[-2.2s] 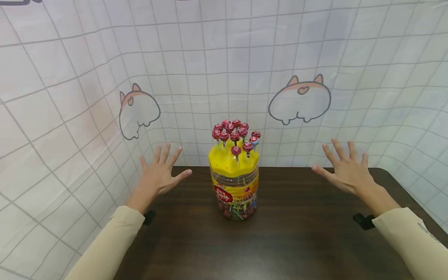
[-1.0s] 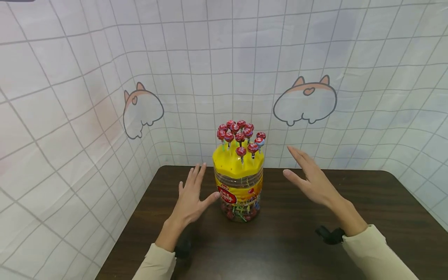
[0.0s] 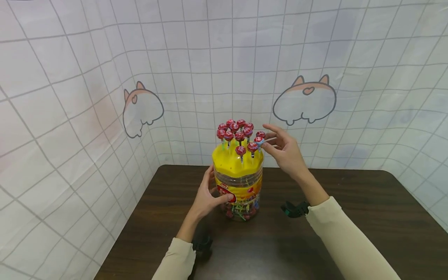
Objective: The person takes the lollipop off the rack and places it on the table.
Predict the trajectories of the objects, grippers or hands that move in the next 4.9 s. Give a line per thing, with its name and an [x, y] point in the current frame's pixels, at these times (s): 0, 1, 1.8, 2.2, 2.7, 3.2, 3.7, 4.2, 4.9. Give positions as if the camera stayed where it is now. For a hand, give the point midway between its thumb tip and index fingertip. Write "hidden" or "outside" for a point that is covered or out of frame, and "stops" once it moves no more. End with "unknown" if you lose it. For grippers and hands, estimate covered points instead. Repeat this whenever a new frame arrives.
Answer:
red-wrapped lollipop: [261, 135] [274, 131] [289, 160] [292, 166] [287, 173] [284, 184] [282, 187] [280, 185] [276, 183]
right hand: [260, 135] [270, 131] [284, 159] [286, 165] [282, 174] [279, 184] [278, 186] [276, 185] [273, 183]

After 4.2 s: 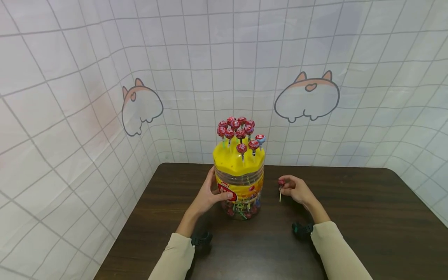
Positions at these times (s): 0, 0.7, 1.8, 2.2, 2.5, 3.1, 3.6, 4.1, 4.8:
blue-wrapped lollipop: [260, 139] [260, 139] [260, 139] [260, 139] [260, 139] [261, 139] [274, 127] [285, 134] [289, 151]
right hand: [277, 183] [274, 181] [276, 179] [270, 161] [263, 147] [258, 140] [269, 130] [279, 135] [283, 152]

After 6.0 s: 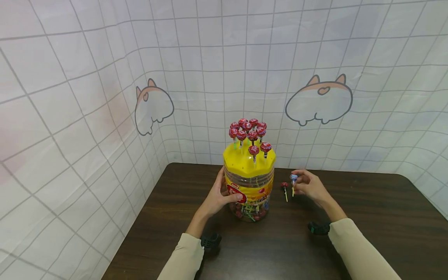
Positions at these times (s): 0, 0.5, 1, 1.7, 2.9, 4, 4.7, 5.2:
blue-wrapped lollipop: [294, 178] [293, 183] [292, 183] [292, 184] [290, 187] stops
right hand: [289, 178] [288, 183] [288, 183] [288, 185] [286, 187] [284, 160] [270, 151] [263, 149]

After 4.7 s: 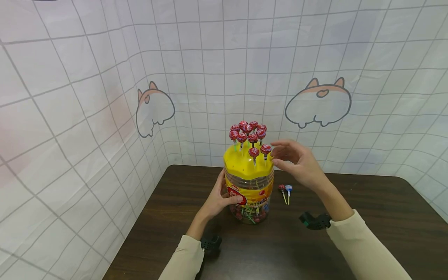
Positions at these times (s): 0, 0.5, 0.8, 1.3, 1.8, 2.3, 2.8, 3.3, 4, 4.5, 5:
red-wrapped lollipop: [266, 149] [266, 150] [266, 149] [268, 143] [276, 143] [289, 150] [295, 161] [298, 168] [298, 178] [296, 184] [296, 186]
right hand: [270, 153] [263, 151] [263, 151] [265, 146] [273, 146] [284, 152] [289, 162] [292, 169] [292, 179] [292, 184] [291, 185]

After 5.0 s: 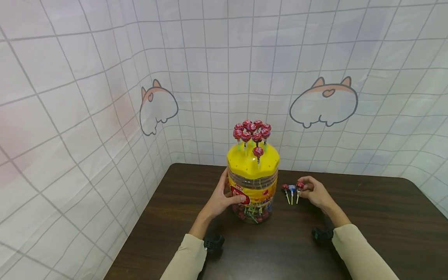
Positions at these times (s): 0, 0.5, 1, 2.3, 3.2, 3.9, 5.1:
red-wrapped lollipop: [258, 152] [258, 152] [258, 152] [258, 152] [258, 152] [257, 152] [281, 149]
right hand: [294, 185] [295, 186] [294, 187] [297, 176] [265, 154] [258, 154] [278, 151]

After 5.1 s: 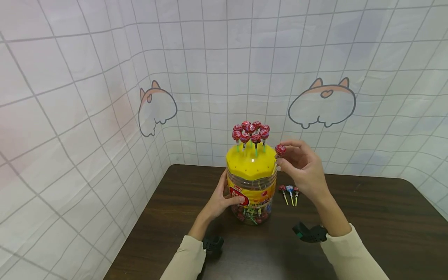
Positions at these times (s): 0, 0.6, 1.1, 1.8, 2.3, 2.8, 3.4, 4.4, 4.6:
red-wrapped lollipop: [280, 150] [297, 161] [312, 162] [310, 177] [308, 185] [306, 190] stops
right hand: [277, 152] [292, 161] [306, 161] [303, 175] [303, 184] [300, 188] stops

